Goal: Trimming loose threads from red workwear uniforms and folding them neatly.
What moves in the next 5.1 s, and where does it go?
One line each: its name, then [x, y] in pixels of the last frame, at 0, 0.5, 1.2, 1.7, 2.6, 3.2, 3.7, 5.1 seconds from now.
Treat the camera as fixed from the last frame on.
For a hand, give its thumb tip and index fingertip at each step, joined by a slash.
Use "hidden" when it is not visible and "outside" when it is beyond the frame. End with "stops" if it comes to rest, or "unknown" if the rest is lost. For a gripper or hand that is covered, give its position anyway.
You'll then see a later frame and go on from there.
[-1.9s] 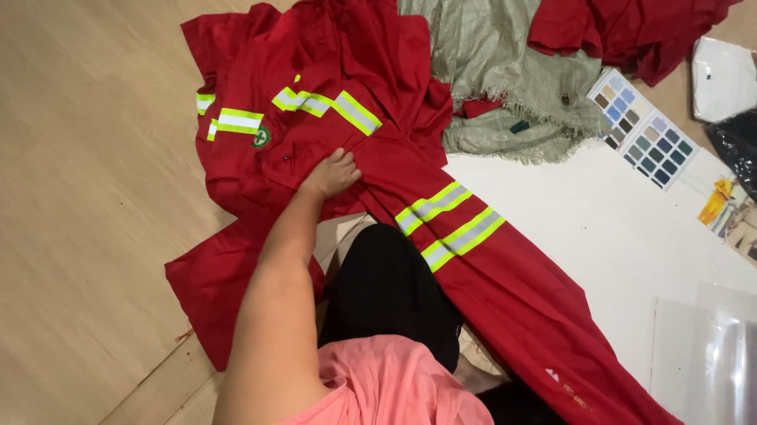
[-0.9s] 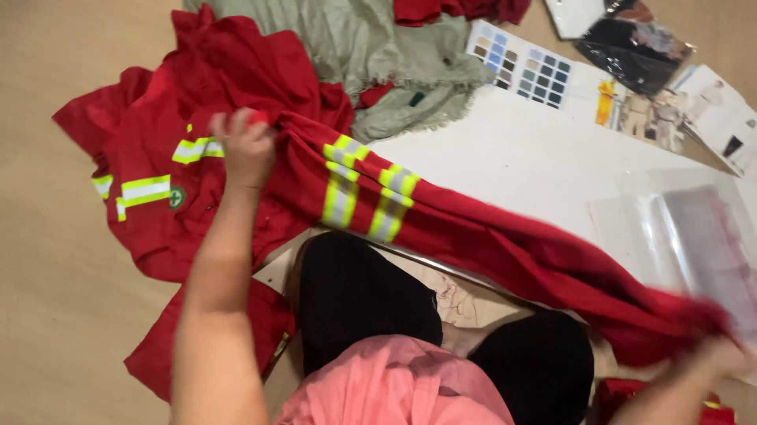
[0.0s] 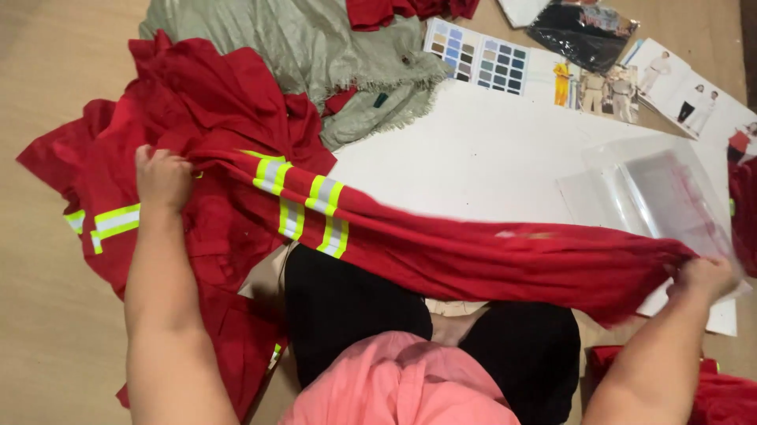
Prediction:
red work trousers with reflective stripes: [420, 250] [422, 209] [434, 220] [437, 226] [449, 235] [448, 234] [447, 231] [462, 242]
left hand: [185, 163]/[187, 169] [193, 203]/[168, 186] [241, 213]/[237, 227] [262, 216]/[257, 222] [255, 225]/[259, 226] [252, 205]/[252, 208] [406, 235]/[400, 217] [417, 252]/[398, 220]
right hand: [701, 266]/[701, 254] [647, 310]/[657, 292] [615, 257]/[616, 259] [589, 298]/[597, 298] [540, 295]/[541, 294] [545, 296]/[544, 290] [416, 272]/[427, 250] [623, 282]/[604, 289]

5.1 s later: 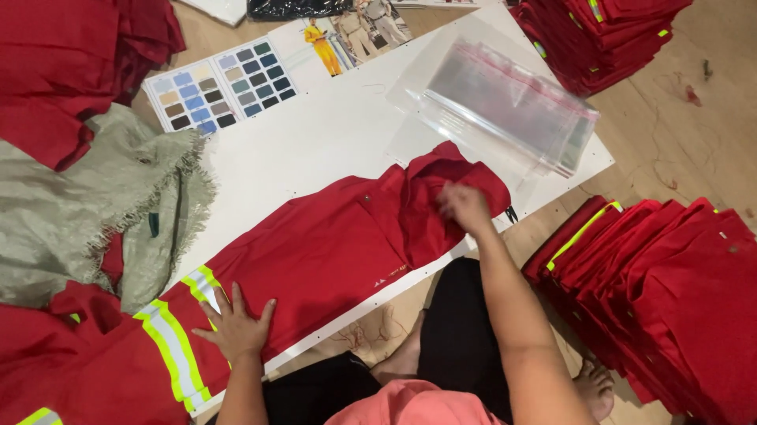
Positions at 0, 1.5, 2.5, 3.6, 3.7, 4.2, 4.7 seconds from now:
red work trousers with reflective stripes: [296, 266] [296, 265] [292, 268] [342, 240] [340, 242] [349, 244] [339, 242]
left hand: [274, 301]/[234, 286] [267, 311]/[226, 294] [272, 315]/[228, 293] [262, 305]/[237, 284] [241, 299]/[219, 284] [151, 322]/[137, 320] [111, 324]/[108, 330]
right hand: [447, 185]/[440, 200] [415, 205]/[421, 208] [463, 146]/[463, 143] [514, 119]/[537, 110] [504, 130]/[527, 111] [397, 186]/[394, 156] [404, 181]/[409, 153]

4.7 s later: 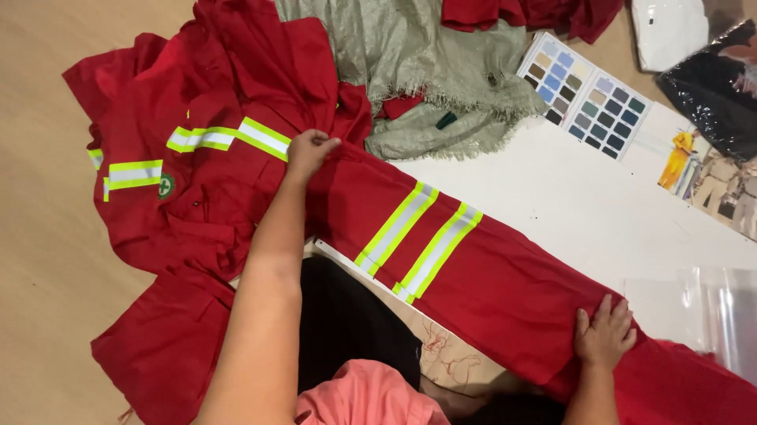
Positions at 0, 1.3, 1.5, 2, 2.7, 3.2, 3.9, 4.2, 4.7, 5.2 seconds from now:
red work trousers with reflective stripes: [497, 281] [505, 274] [503, 275] [514, 272] [488, 241] [486, 240] [487, 238] [488, 244] [490, 236] [493, 237]
red and black thread snips: [671, 424] [671, 424] [671, 424] [671, 424] [671, 424] [653, 402] [650, 395] [512, 343] [404, 334] [438, 294]
left hand: [336, 142]/[326, 142] [322, 126]/[322, 133] [316, 124]/[318, 131] [339, 184]/[337, 188] [340, 186]/[341, 191] [346, 188]/[345, 194] [347, 189]/[347, 194] [356, 190]/[354, 195] [358, 185]/[357, 188] [355, 182]/[356, 186]
right hand: [583, 309]/[611, 298] [590, 309]/[619, 299] [587, 307]/[616, 297] [656, 385]/[672, 393] [637, 322]/[651, 322] [625, 345]/[629, 343] [642, 392]/[643, 392] [524, 332]/[524, 323] [398, 342]/[398, 344] [433, 292]/[432, 300]

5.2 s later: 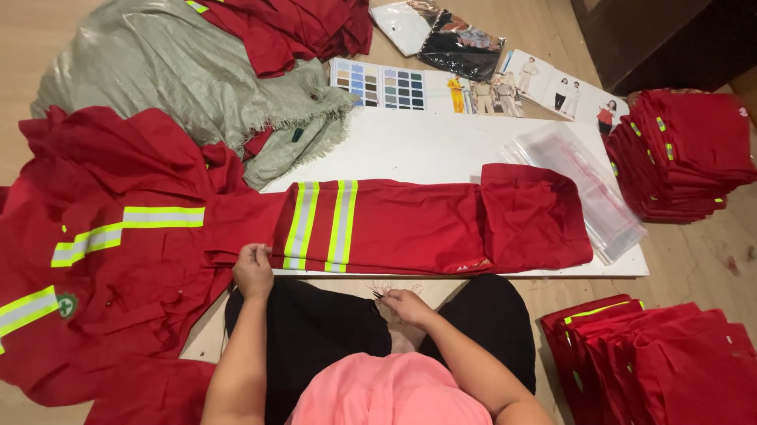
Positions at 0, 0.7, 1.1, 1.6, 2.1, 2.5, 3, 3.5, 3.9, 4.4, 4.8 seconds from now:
red and black thread snips: [381, 295] [293, 254] [284, 253] [310, 239] [369, 245] [424, 239] [433, 200] [430, 171] stops
left hand: [261, 246]/[264, 249] [258, 246]/[261, 247] [260, 249]/[265, 249] [263, 254]/[275, 261] [306, 253]/[295, 238] [230, 210]/[217, 197] [228, 240]/[212, 243] [202, 253]/[194, 259] [225, 213]/[215, 208] [199, 214]/[194, 226] [193, 218]/[174, 205]
right hand: [381, 299]/[385, 307] [301, 264]/[301, 249] [291, 262]/[291, 249] [315, 248]/[317, 238] [371, 250]/[369, 243] [420, 241]/[421, 241] [430, 203]/[435, 198] [434, 179]/[435, 171] [387, 191]/[388, 188] [401, 209]/[407, 205] [400, 206]/[403, 206]

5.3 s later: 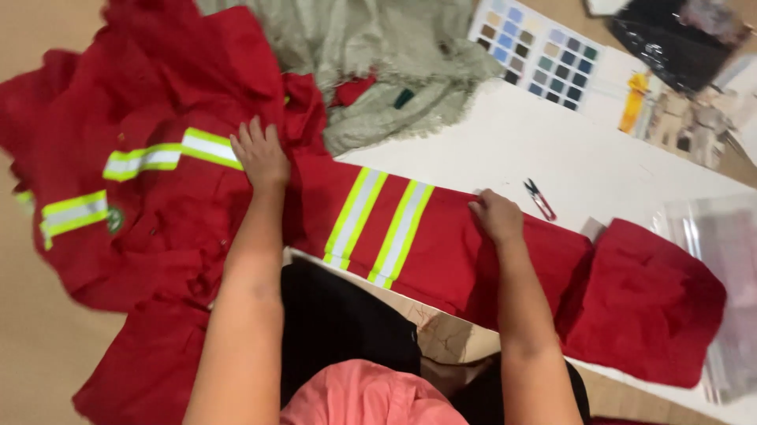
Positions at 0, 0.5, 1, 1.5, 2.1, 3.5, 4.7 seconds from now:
red work trousers with reflective stripes: [455, 246] [464, 267] [457, 263] [468, 250] [496, 256] [499, 262] [480, 249]
left hand: [286, 141]/[277, 131] [369, 207]/[372, 186] [334, 206]/[334, 192] [260, 158]/[260, 162] [285, 199]/[286, 192] [269, 153]/[255, 150] [283, 178]/[278, 177]
right hand: [471, 203]/[479, 200] [564, 275]/[576, 265] [621, 276]/[610, 270] outside [594, 340]/[599, 331] [603, 340]/[600, 350] [563, 350]/[570, 348]

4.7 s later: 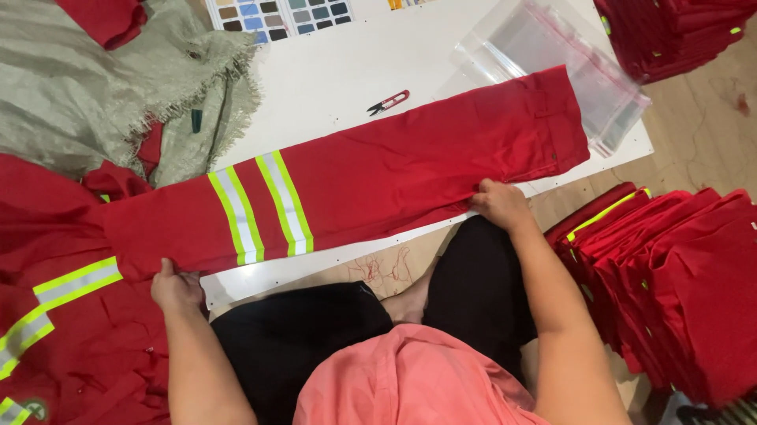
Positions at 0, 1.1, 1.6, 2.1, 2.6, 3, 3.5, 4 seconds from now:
left hand: [156, 255]/[153, 258] [157, 270]/[155, 271] [158, 275]/[162, 287] [160, 280]/[171, 278] [156, 287]/[156, 290] [150, 279]/[138, 290] [146, 283]/[134, 290] [251, 224]/[214, 214]
right hand: [473, 207]/[477, 201] [484, 203]/[477, 192] [480, 200]/[481, 190] [481, 202]/[475, 182] [482, 185]/[483, 187] [474, 192]/[473, 194] [431, 177]/[441, 158] [415, 172]/[431, 144]

